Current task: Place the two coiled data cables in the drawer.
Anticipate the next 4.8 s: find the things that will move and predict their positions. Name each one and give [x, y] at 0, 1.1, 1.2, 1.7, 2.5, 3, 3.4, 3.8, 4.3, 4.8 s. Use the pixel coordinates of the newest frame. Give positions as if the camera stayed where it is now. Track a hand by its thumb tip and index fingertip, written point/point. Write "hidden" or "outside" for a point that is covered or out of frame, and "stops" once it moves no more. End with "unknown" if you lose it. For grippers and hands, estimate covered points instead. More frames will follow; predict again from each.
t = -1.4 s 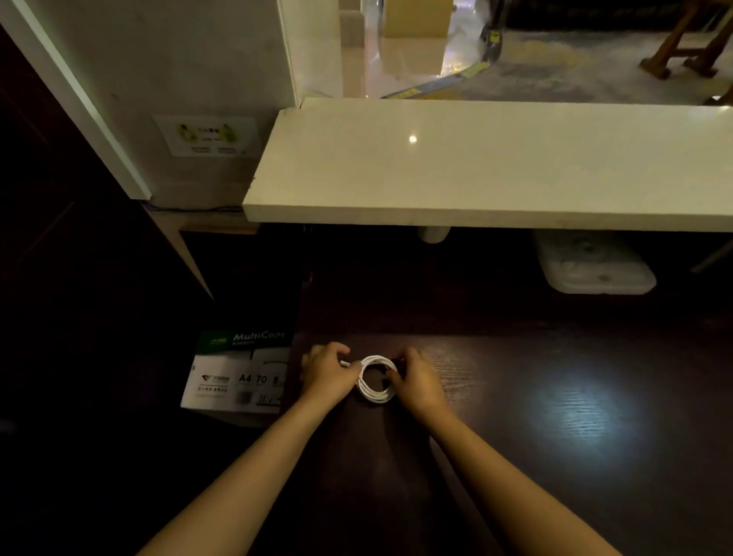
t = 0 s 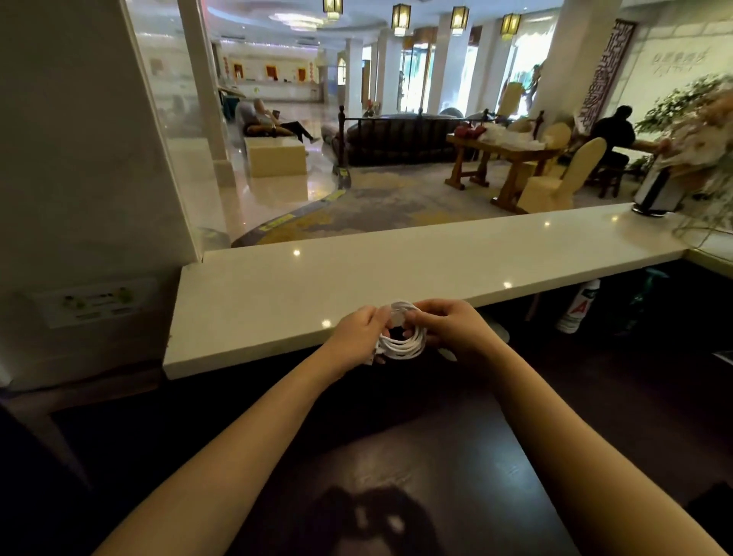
coiled white data cables: [401, 331] outside outside outside outside outside outside outside outside outside
left hand: [388, 302]/[393, 325] [490, 516]/[494, 531] [491, 529]/[497, 548] [488, 554]/outside [490, 553]/[473, 553] [489, 552]/[471, 553] outside outside outside outside
right hand: [405, 316]/[402, 318] [523, 528]/[513, 524] [528, 540]/[517, 538] outside outside outside outside outside outside outside

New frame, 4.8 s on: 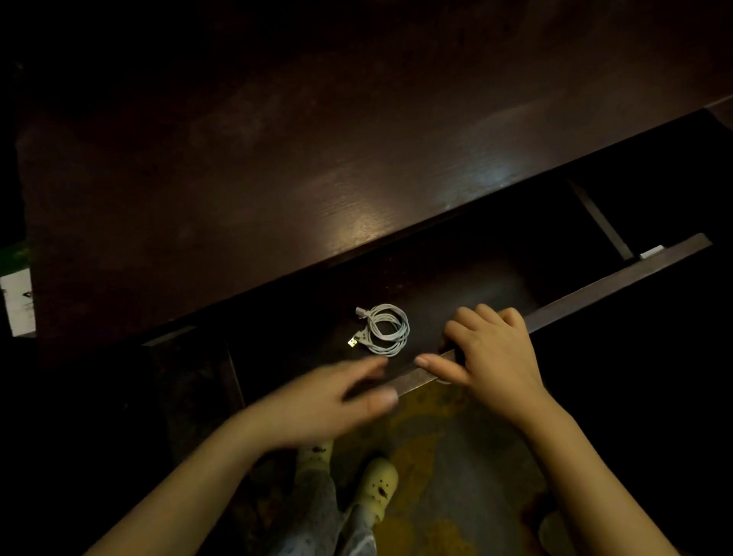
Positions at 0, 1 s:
dark wooden drawer with metal handle: [442, 367] [399, 278]
left hand: [399, 390]/[391, 348] [304, 340]/[314, 331]
right hand: [415, 351]/[451, 352] [424, 279]/[454, 261]

